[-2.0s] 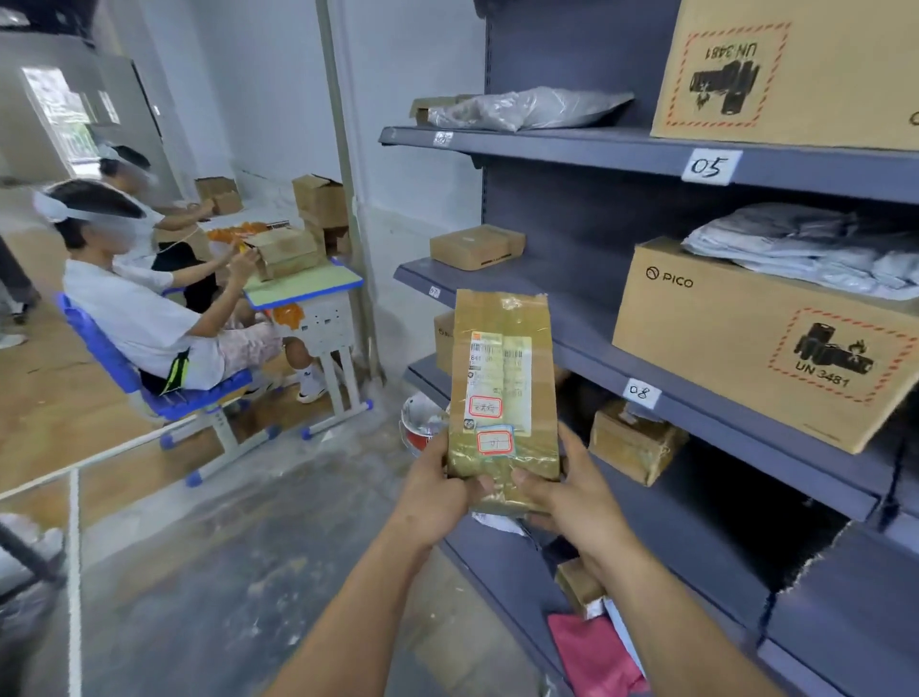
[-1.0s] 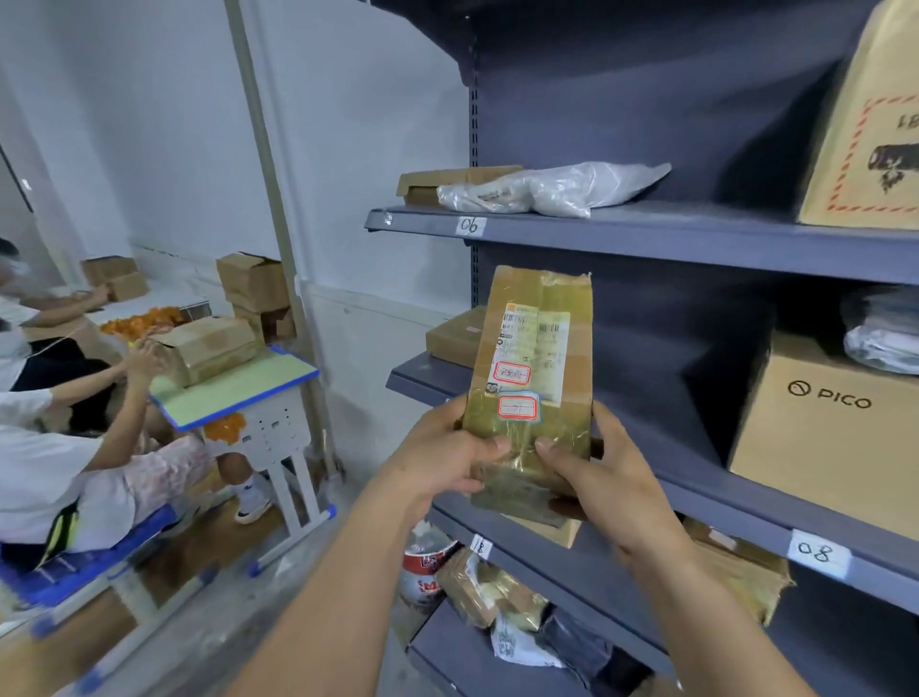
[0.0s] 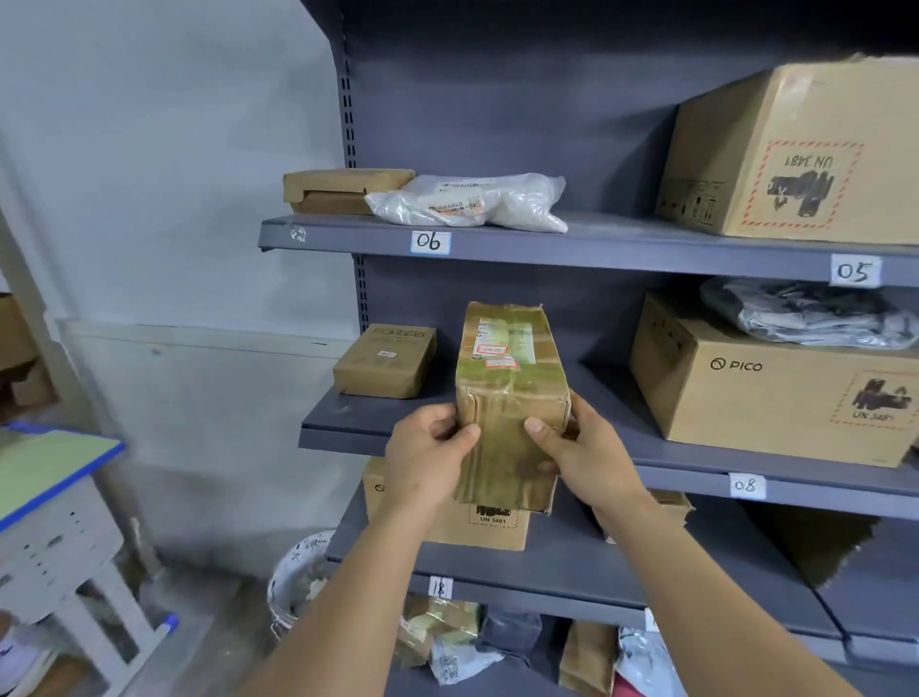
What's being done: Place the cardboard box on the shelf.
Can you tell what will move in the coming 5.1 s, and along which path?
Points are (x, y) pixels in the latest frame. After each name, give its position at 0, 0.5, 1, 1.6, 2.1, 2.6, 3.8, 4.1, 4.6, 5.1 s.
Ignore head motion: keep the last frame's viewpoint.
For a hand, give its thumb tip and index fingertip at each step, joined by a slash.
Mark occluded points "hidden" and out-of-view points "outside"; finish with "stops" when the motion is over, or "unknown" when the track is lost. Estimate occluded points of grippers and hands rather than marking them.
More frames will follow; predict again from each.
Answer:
tall taped cardboard box with red-edged stickers: (510, 402) (483, 360) (466, 347) (453, 345) (451, 345) (449, 343) (456, 355) (456, 355) (456, 355) hidden
left hand: (477, 429)/(472, 405) (452, 378)/(452, 366) (432, 365)/(430, 355) (420, 362)/(419, 353) (416, 362)/(415, 350) (405, 398)/(421, 378) (598, 640)/(570, 592) outside outside outside
right hand: (529, 417)/(538, 389) (501, 369)/(513, 355) (480, 358)/(497, 343) (466, 357)/(481, 350) (465, 356)/(481, 349) (463, 397)/(481, 376) (650, 664)/(662, 654) outside outside outside

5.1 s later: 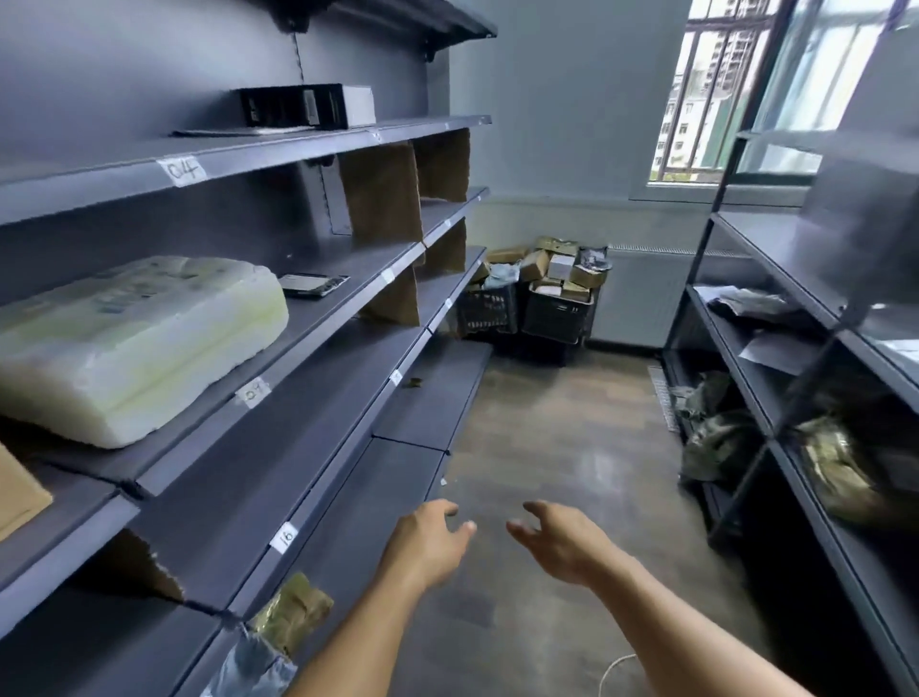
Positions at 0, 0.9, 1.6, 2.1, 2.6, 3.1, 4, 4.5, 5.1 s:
left hand: (474, 519)/(456, 504) (567, 344)/(554, 344) (555, 279)/(548, 281) (557, 247)/(551, 251) (555, 238)/(550, 242) (558, 229)/(554, 232) (562, 226)/(560, 229) (546, 240)/(546, 239) (544, 249)/(541, 247)
right hand: (507, 518)/(527, 500) (589, 351)/(598, 352) (571, 282)/(580, 285) (573, 249)/(579, 253) (571, 242)/(576, 250) (571, 229)/(576, 236) (572, 234)/(576, 240) (572, 245)/(577, 249) (571, 255)/(576, 255)

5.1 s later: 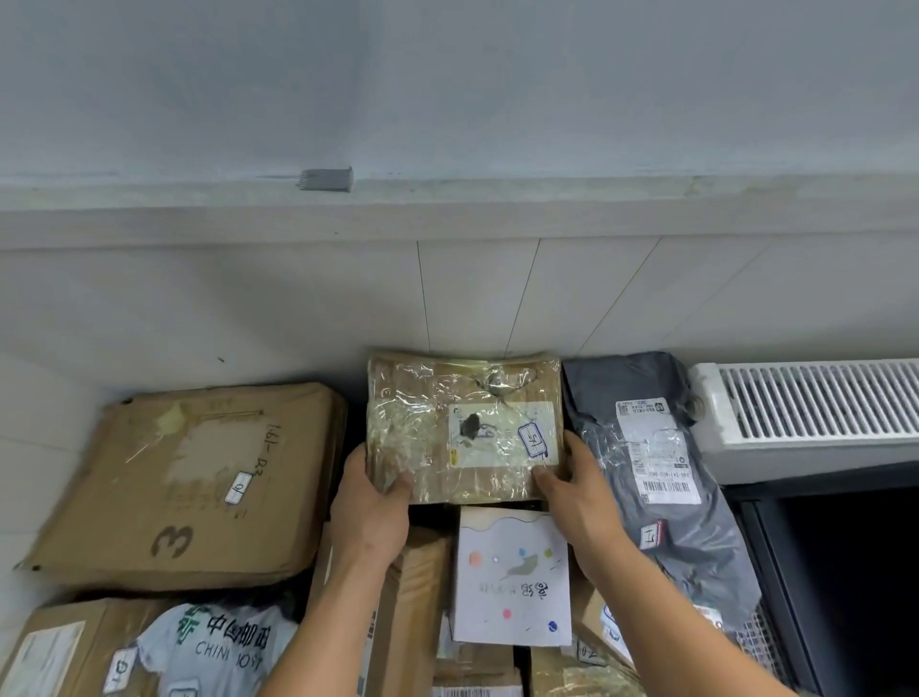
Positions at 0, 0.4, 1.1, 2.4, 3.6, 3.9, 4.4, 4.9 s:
left hand: (402, 470)/(383, 439) (388, 476)/(363, 438) unknown
right hand: (540, 474)/(554, 434) (564, 466)/(575, 408) unknown

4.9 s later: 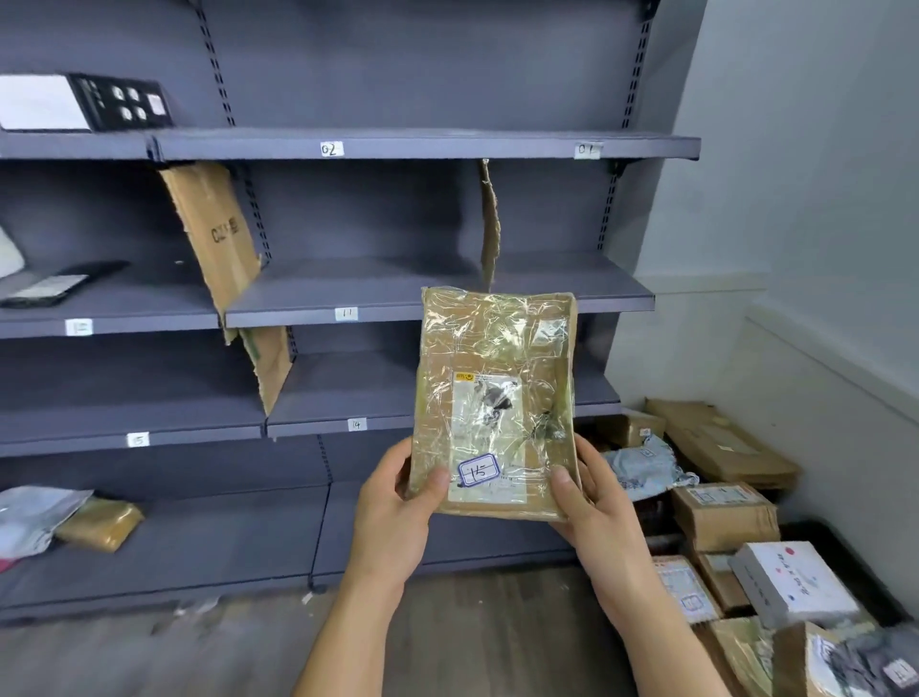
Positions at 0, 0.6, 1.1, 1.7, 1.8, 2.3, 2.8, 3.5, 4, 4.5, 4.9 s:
small cardboard box wrapped in shiny tape, labeled 15: (494, 404) (300, 458) (111, 478) (80, 424) (81, 417) (63, 413) (43, 400) (84, 386) (101, 381) (97, 380) (88, 379)
left hand: (446, 470)/(443, 435) (261, 533)/(254, 495) (65, 550)/(65, 513) (41, 472)/(36, 444) (43, 463)/(41, 435) (27, 452)/(31, 434) (18, 431)/(18, 416) (64, 394)/(61, 387) (82, 376)/(77, 376) (73, 376)/(62, 378) (38, 398)/(47, 398)
right hand: (552, 468)/(558, 429) (368, 499)/(367, 468) (192, 508)/(189, 486) (141, 442)/(154, 430) (139, 435)/(146, 426) (113, 429)/(121, 420) (85, 420)/(86, 409) (107, 385)/(138, 378) (123, 372)/(148, 366) (114, 375)/(157, 371) (82, 390)/(117, 391)

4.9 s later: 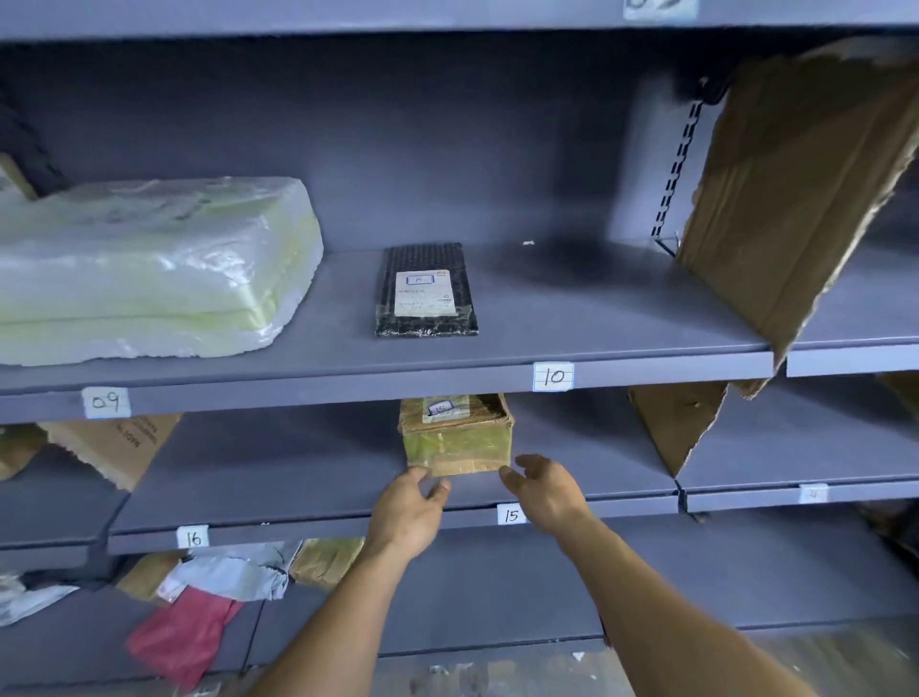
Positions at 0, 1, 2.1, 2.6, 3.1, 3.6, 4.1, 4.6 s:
left hand: (445, 477)/(430, 468) outside/(876, 587) outside outside outside outside outside outside
right hand: (502, 464)/(518, 455) outside outside outside outside outside outside outside

